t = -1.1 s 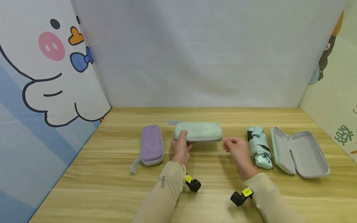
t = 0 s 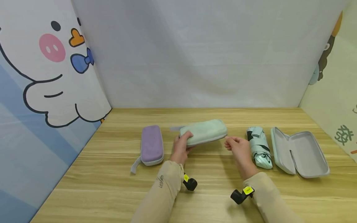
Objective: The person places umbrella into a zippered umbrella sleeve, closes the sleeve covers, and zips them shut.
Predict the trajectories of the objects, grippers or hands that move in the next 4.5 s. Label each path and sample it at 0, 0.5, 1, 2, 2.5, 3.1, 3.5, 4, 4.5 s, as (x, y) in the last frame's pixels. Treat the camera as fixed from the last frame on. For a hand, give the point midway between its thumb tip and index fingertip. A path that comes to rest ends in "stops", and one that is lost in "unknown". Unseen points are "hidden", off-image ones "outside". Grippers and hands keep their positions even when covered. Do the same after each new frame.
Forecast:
mint green zippered umbrella case: (204, 133) (211, 141) (211, 147) (209, 141) (208, 143) (206, 140) (203, 138) (202, 140) (200, 138)
left hand: (187, 132) (199, 146) (205, 143) (204, 138) (202, 138) (198, 134) (196, 133) (194, 135) (192, 133)

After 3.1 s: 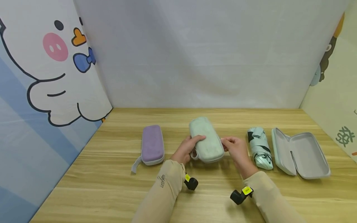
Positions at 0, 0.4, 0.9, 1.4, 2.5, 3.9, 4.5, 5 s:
mint green zippered umbrella case: (206, 140) (204, 138) (203, 140) (201, 138) (198, 136) stops
left hand: (199, 134) (197, 133) (195, 135) (193, 133) (191, 132) (187, 134) stops

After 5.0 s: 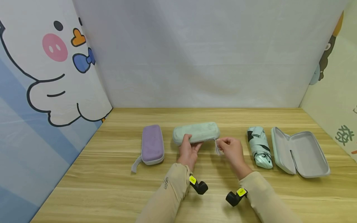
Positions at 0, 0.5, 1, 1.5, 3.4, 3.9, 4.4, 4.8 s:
mint green zippered umbrella case: (196, 133) (194, 135) (198, 143) stops
folded mint and black umbrella: (259, 147) (259, 147) (259, 147) (259, 147) (262, 146) (263, 148) (252, 138) (271, 135)
mint green case with gray lining: (299, 153) (299, 153) (299, 153) (299, 153) (295, 150) (296, 150) (291, 150) (289, 151)
left hand: (186, 134) (183, 131) (187, 133) (190, 138) (256, 155) (257, 156) (250, 144) (266, 145)
right hand: (213, 139) (215, 140) (219, 140) (221, 141) (308, 148) (307, 147) (304, 146) (299, 145)

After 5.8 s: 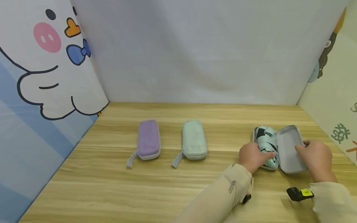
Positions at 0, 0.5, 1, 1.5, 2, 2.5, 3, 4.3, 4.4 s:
mint green case with gray lining: (280, 149) (279, 149) (279, 148) (273, 147) (267, 147) (266, 147) (261, 143) (247, 140) (247, 140)
left hand: (260, 152) (254, 148) (248, 142) (246, 142) (247, 143) (247, 145) (246, 139) (237, 135) (236, 135)

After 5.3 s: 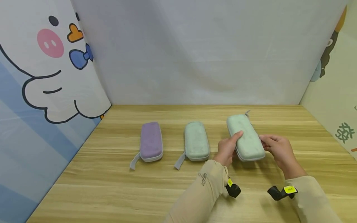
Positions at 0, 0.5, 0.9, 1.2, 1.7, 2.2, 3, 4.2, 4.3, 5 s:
mint green case with gray lining: (245, 138) (245, 138) (243, 136) (243, 137) (240, 137) (238, 136) (236, 134) stops
left hand: (235, 134) (234, 134) (232, 132) (233, 133) (229, 132) (226, 132) (224, 130) (225, 130) (224, 130) (220, 129)
right hand: (252, 135) (252, 137) (253, 139) (254, 138) (254, 140) (257, 140) stops

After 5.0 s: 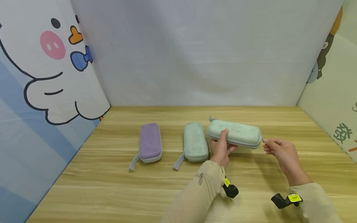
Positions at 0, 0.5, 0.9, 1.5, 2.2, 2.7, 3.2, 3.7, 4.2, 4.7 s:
mint green case with gray lining: (234, 134) (233, 133) (235, 132) (238, 133) (244, 132) (248, 134) (245, 134) (250, 136) (254, 144) (252, 141)
left hand: (219, 129) (218, 129) (218, 130) (218, 130) (223, 132) (229, 134) (227, 134) (232, 137) (241, 148) (241, 146)
right hand: (256, 139) (253, 141) (257, 139) (259, 139) (265, 136) (268, 135) (262, 136) (264, 135) (265, 135) (261, 136)

